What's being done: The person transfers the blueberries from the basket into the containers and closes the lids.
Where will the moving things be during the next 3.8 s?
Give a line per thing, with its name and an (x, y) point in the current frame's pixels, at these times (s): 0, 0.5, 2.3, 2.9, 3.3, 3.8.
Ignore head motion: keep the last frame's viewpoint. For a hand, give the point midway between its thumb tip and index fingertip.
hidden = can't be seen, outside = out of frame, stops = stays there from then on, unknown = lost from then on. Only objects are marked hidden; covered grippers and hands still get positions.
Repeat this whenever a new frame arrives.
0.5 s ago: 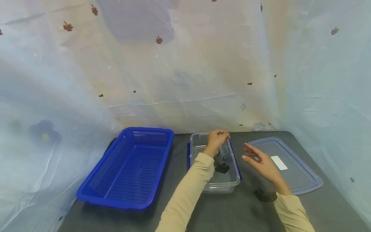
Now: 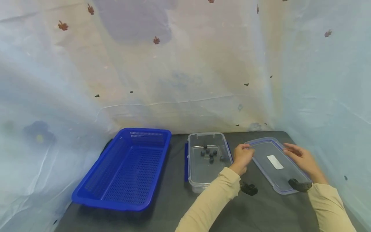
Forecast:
clear plastic lid with blue seal: (279, 165) (279, 165) (276, 157) (256, 147) (230, 145) (211, 144)
left hand: (251, 149) (257, 168) (251, 161) (228, 148) (204, 147) (186, 145)
right hand: (283, 149) (298, 161) (299, 159) (280, 151) (251, 146) (231, 144)

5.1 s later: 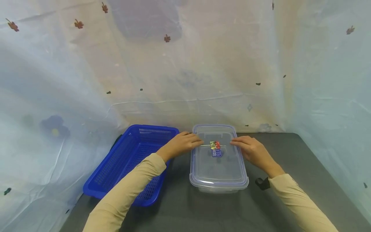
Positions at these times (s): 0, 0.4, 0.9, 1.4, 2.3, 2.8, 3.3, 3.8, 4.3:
left hand: (197, 145) (200, 143) (202, 145) (204, 147) (185, 126) (195, 157) stops
right hand: (234, 146) (232, 146) (231, 148) (231, 148) (238, 147) (234, 155) (234, 149) stops

